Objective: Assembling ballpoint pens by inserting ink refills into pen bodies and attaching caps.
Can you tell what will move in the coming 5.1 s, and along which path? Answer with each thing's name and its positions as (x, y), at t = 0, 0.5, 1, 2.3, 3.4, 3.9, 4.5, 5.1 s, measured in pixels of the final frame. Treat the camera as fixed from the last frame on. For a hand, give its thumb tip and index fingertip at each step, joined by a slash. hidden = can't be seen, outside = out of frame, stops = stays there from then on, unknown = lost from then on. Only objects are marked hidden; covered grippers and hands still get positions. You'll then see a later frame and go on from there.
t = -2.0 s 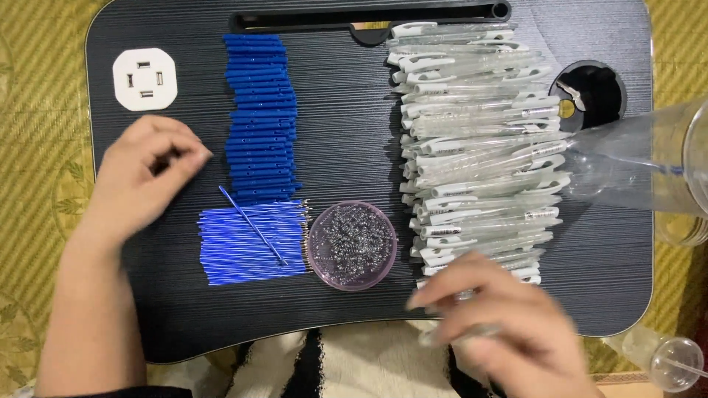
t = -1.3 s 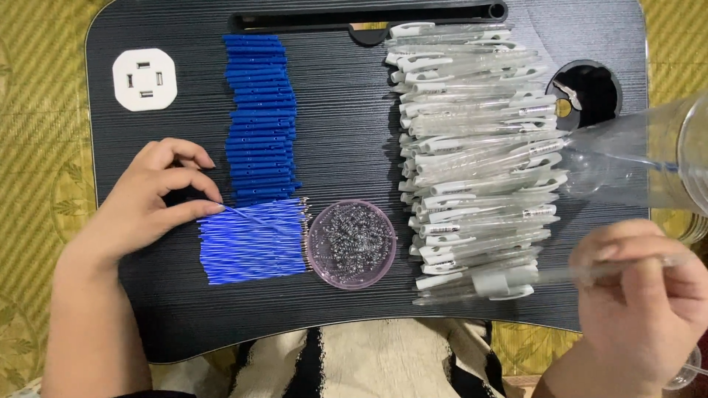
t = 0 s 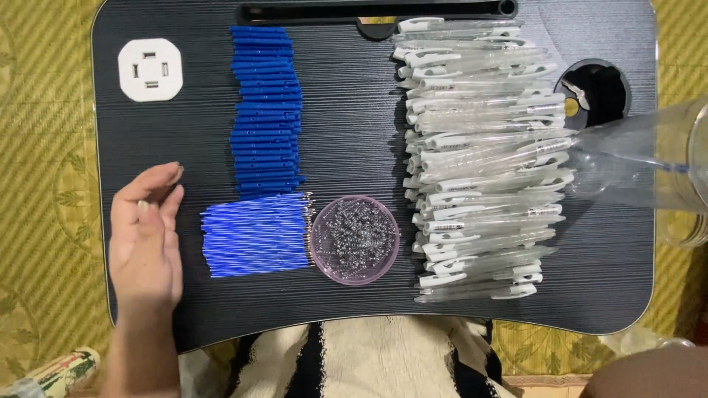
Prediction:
clear pen barrel with white clip: (625, 159) hidden hidden (534, 244) (303, 269) (307, 272) (355, 295) (634, 293)
blue pen plunger cap: (673, 168) hidden hidden (263, 243) (200, 198) (270, 120) hidden hidden
blue ink refill: hidden hidden hidden (364, 249) (231, 262) hidden hidden hidden
left hand: (146, 203)/(164, 177) (141, 212)/(163, 178) (176, 272)/(197, 249) (213, 227)/(228, 238) (181, 216)/(164, 208) (228, 126)/(233, 119) (238, 103)/(239, 83) (144, 161)/(152, 147)

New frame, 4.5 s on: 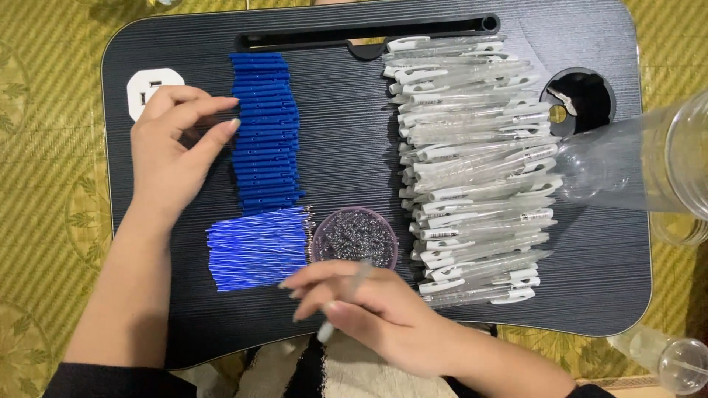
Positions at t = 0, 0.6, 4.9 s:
clear pen barrel with white clip: (346, 298) (620, 288) hidden
left hand: (233, 120)/(234, 101) (145, 178)/(153, 165) (216, 343)/(189, 257)
right hand: (330, 300)/(298, 321) (560, 270)/(578, 284) outside/(634, 332)

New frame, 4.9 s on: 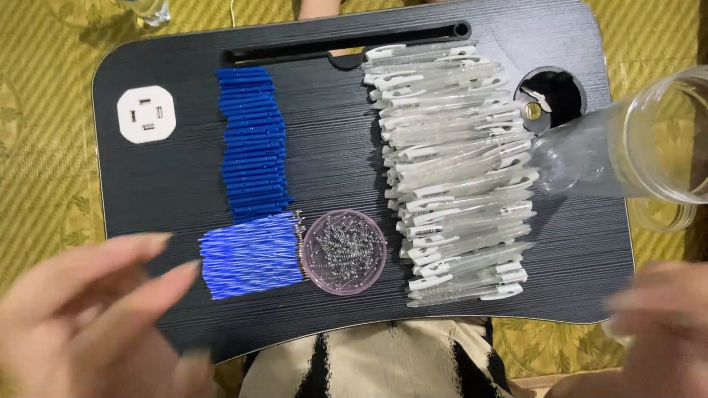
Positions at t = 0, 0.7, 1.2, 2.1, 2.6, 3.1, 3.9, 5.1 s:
clear pen barrel with white clip: (465, 297) (460, 299) (476, 328) (451, 266) (475, 266) (456, 256) (450, 256) (447, 271)
blue ink refill: hidden hidden hidden hidden hidden (256, 267) (327, 281) (448, 267)
left hand: (207, 340)/(179, 260) (340, 260)/(343, 251) (357, 253)/(361, 254) (358, 310)/(351, 260) (255, 259)/(254, 256) (260, 257)/(252, 268) (306, 295)/(310, 289) (259, 208)/(250, 183)
right hand: (559, 382)/(609, 309) (463, 310)/(463, 293) (473, 316)/(471, 324) (460, 264)/(455, 272) (486, 258)/(480, 256) (456, 255)/(460, 258) (448, 257)/(447, 256) (460, 264)/(451, 264)

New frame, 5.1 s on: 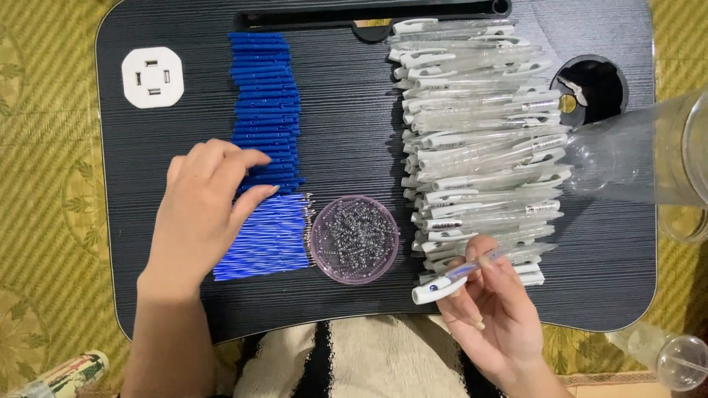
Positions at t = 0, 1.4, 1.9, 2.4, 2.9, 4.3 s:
clear pen barrel with white clip: (467, 271) (433, 280) (446, 277) (474, 295) hidden (632, 169)
blue ink refill: (469, 268) (438, 277) (446, 275) (476, 290) hidden hidden
blue pen plunger cap: (272, 187) (334, 290) (359, 278) (357, 278) hidden hidden
left hand: (272, 189)/(264, 163) (357, 302)/(349, 290) (349, 281)/(349, 272) (343, 295)/(354, 271) (307, 272)/(329, 259) (360, 251)/(364, 253)
right hand: (483, 265)/(472, 264) (450, 275)/(452, 287) (467, 271)/(449, 275) (545, 302)/(532, 293) (691, 197)/(700, 187) (495, 243)/(495, 239)

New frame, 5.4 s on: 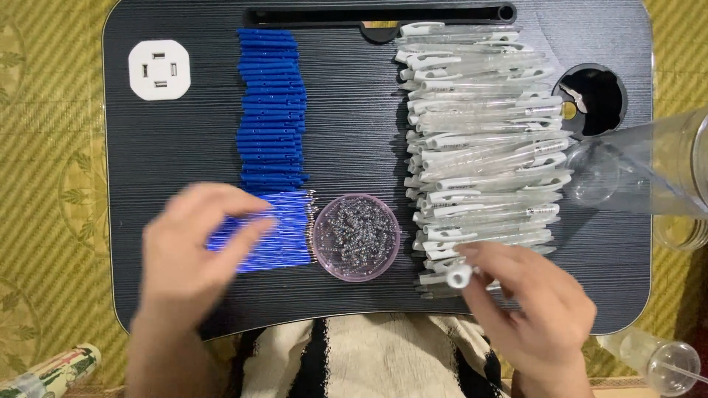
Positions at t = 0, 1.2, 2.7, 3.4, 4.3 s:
clear pen barrel with white clip: (470, 271) (427, 248) (423, 253) (414, 271) (410, 294)
blue ink refill: hidden (317, 247) (416, 254) (407, 271) (405, 293)
blue pen plunger cap: hidden hidden (301, 246) (321, 264) (339, 297)
left hand: (269, 219)/(267, 212) (260, 241)/(253, 256) (285, 248)/(270, 247) (280, 251)/(281, 270) (326, 293)/(321, 301)
right hand: (462, 267)/(469, 258) (440, 249)/(435, 244) (434, 253)/(433, 245) (429, 271)/(420, 256) (417, 290)/(409, 272)

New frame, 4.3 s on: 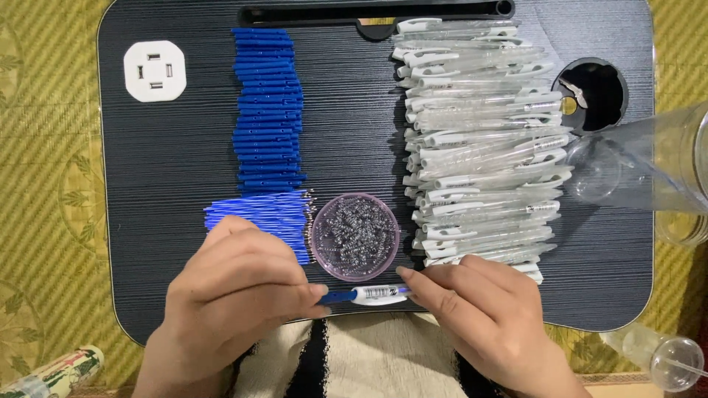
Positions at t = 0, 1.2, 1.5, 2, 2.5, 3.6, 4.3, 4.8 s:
clear pen barrel with white clip: (407, 292) (641, 165) stops
clear pen barrel with white clip: hidden (481, 279) (481, 279) (473, 279) (487, 279) (461, 292) (478, 285) (428, 260)
blue ink refill: hidden hidden hidden hidden hidden hidden (266, 200) (336, 254)
left hand: (323, 292)/(318, 301) (329, 288)/(333, 264) (328, 278)/(335, 260) (331, 273)/(336, 258) (358, 249)/(358, 241) (327, 255)/(319, 235) (239, 208)/(237, 211) (293, 250)/(289, 255)
right hand: (415, 289)/(406, 270) (625, 259)/(619, 251) (476, 293)/(480, 273) (471, 278)/(472, 264) (489, 284)/(490, 279) (455, 291)/(459, 278) (466, 277)/(473, 265) (424, 263)/(419, 247)

